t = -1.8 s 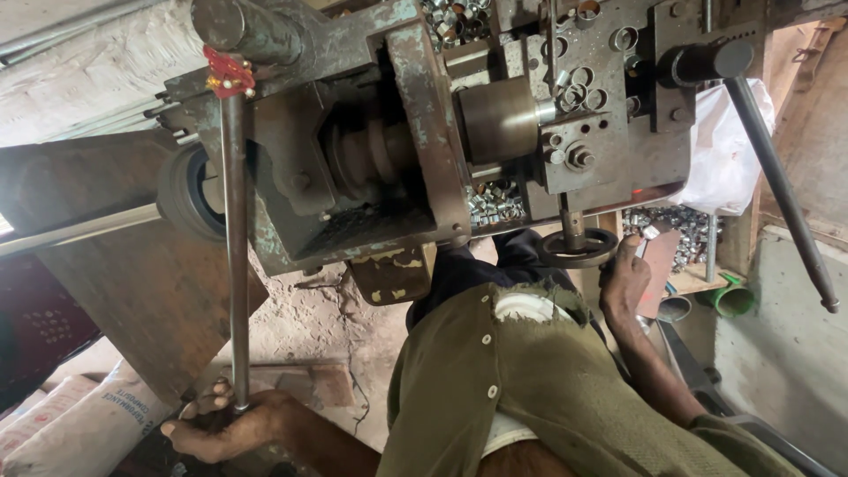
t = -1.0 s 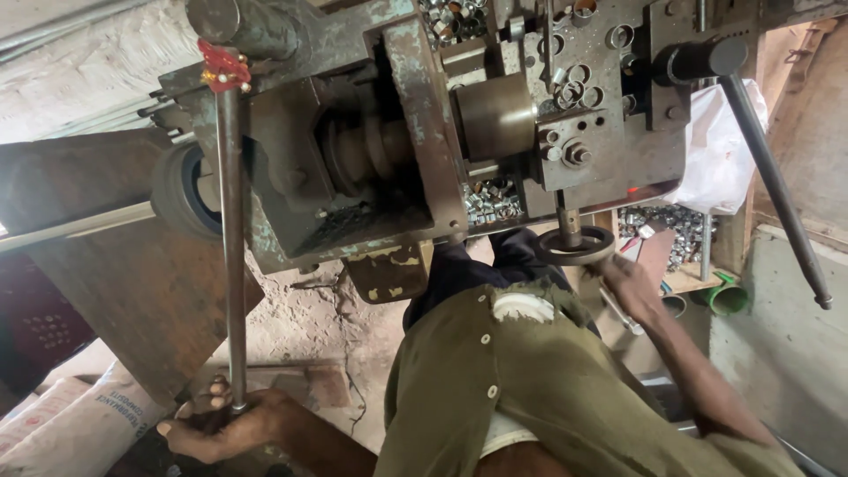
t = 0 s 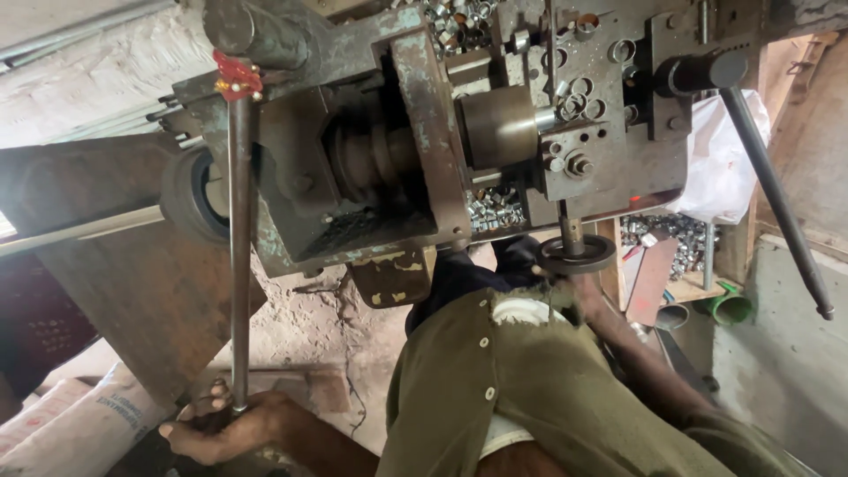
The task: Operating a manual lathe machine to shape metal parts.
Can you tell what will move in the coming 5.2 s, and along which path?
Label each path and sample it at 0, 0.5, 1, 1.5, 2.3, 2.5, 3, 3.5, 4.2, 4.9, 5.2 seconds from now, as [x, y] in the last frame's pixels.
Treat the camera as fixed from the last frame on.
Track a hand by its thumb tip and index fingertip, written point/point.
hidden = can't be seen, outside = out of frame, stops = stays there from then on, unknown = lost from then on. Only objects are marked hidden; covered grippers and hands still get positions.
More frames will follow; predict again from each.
left hand: [163, 431]/[196, 410] [185, 426]/[182, 413] [175, 435]/[185, 411] [207, 411]/[166, 425] [163, 433]/[187, 413] [187, 423]/[182, 413] [193, 415]/[174, 420] [171, 440]/[194, 407] [207, 415]/[169, 431] [202, 416]/[172, 417] [200, 428]/[170, 425]
right hand: [547, 268]/[550, 257] [630, 247]/[595, 272] [635, 241]/[607, 275] [557, 256]/[555, 255] [576, 282]/[578, 248] [587, 256]/[581, 244] [628, 246]/[594, 268] [637, 241]/[611, 276] [571, 276]/[565, 278] [588, 271]/[586, 258] [557, 267]/[552, 259]

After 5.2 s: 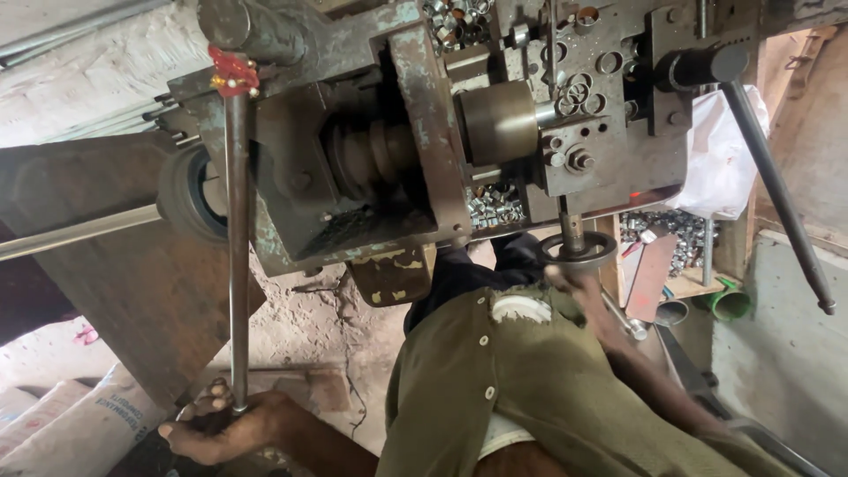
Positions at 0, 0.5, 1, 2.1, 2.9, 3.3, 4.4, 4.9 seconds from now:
left hand: [202, 424]/[172, 421] [194, 414]/[174, 417] [215, 387]/[171, 425] [186, 428]/[175, 410] [162, 425]/[193, 407] [163, 423]/[197, 408] [227, 393]/[179, 429] [159, 422]/[196, 406]
right hand: [561, 266]/[556, 257] [637, 245]/[606, 277] [627, 244]/[605, 273] [550, 272]/[547, 259] [632, 245]/[595, 265] [638, 240]/[605, 274] [556, 254]/[558, 249] [578, 254]/[580, 250]

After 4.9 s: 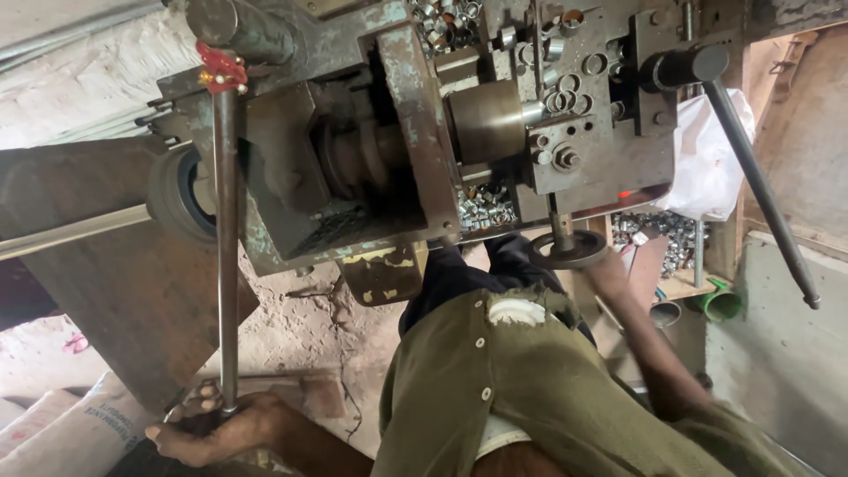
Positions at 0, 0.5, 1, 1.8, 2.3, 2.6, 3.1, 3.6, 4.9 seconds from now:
long steel lever with red cloth: [227, 246] [227, 248] [226, 246] [231, 245] [231, 249] [227, 246] [230, 249] [229, 248] [257, 227]
left hand: [150, 432]/[188, 416] [188, 429]/[160, 425] [158, 437]/[177, 412] [201, 423]/[164, 424] [151, 430]/[184, 411] [153, 432]/[186, 416] [160, 437]/[188, 420] [155, 435]/[188, 415] [219, 373]/[179, 414]
right hand: [571, 257]/[573, 254] [613, 247]/[584, 273] [626, 242]/[596, 276] [575, 277]/[563, 278] [543, 268]/[542, 257] [560, 258]/[562, 244] [617, 248]/[584, 270] [624, 242]/[598, 279] [568, 262]/[554, 252]

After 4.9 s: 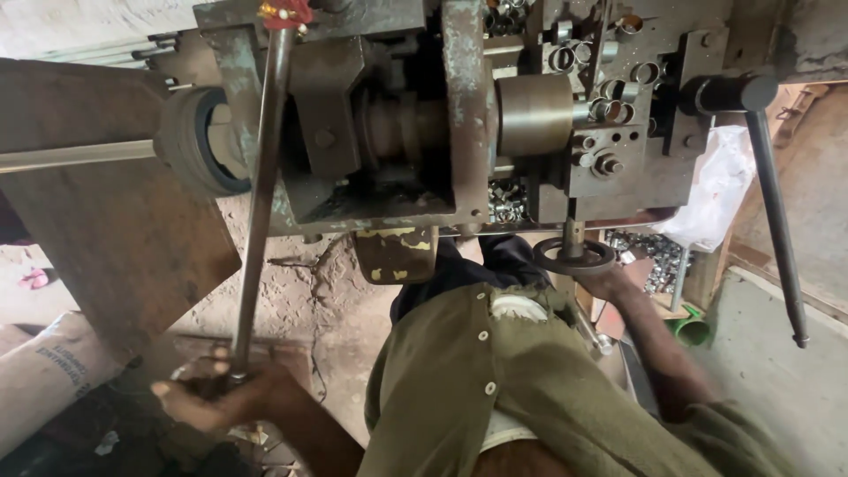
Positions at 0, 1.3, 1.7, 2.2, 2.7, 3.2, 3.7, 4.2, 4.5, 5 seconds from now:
long steel lever with red cloth: [261, 201] [242, 219] [245, 219] [251, 216] [244, 216] [247, 221] [241, 222] [241, 225] [236, 221] [246, 221]
left hand: [210, 352]/[165, 392] [193, 379]/[151, 402] [196, 374]/[150, 407] [203, 365]/[156, 404] [184, 366]/[145, 397] [188, 376]/[151, 402] [212, 366]/[150, 409] [203, 369]/[144, 409] [206, 365]/[145, 409] [210, 368]/[159, 417]
right hand: [560, 265]/[547, 255] [629, 253]/[609, 281] [577, 256]/[565, 273] [570, 276]/[557, 265] [564, 263]/[558, 255] [585, 261]/[572, 267] [628, 252]/[610, 278] [594, 257]/[577, 275] [561, 256]/[559, 256] [556, 262]/[541, 257]

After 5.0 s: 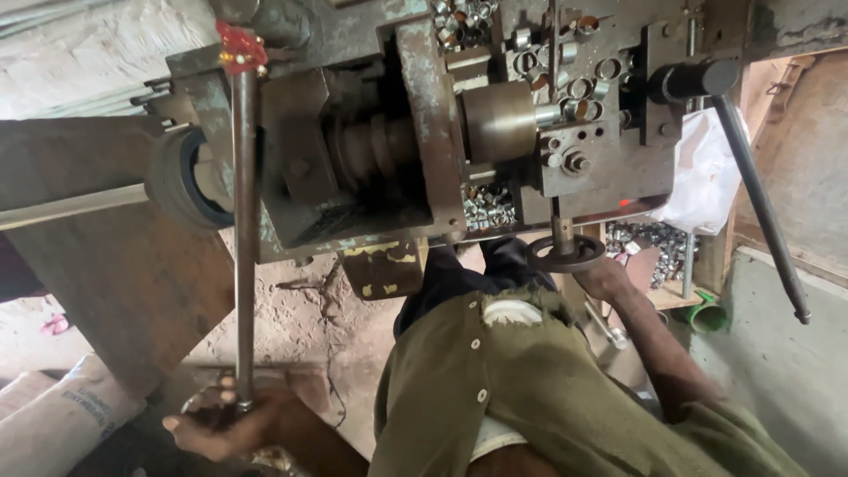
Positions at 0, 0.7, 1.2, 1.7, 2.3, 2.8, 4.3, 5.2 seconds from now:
left hand: [215, 382]/[168, 430] [192, 398]/[149, 419] [194, 386]/[150, 419] [198, 382]/[155, 420] [203, 379]/[158, 422] [199, 382]/[157, 421] [204, 381]/[155, 419] [220, 382]/[171, 429]
right hand: [559, 263]/[543, 259] [556, 271]/[553, 265] [620, 251]/[592, 282] [621, 244]/[598, 277] [593, 268]/[582, 273] [596, 272]/[587, 269] [623, 246]/[601, 280] [559, 262]/[547, 260]

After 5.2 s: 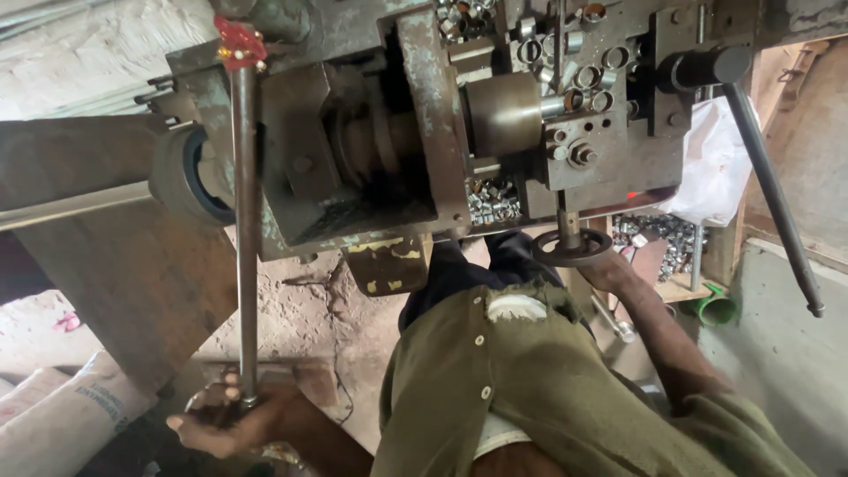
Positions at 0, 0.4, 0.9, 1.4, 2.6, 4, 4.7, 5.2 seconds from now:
left hand: [222, 381]/[174, 428] [206, 380]/[155, 418] [199, 396]/[153, 424] [207, 393]/[153, 424] [225, 382]/[178, 427] [213, 380]/[159, 416] [201, 384]/[157, 422] [211, 381]/[168, 423]
right hand: [565, 258]/[553, 256] [587, 268]/[580, 265] [619, 250]/[585, 263] [631, 244]/[599, 274] [559, 259]/[555, 251] [633, 242]/[616, 277] [577, 255]/[569, 257] [552, 256]/[549, 245]

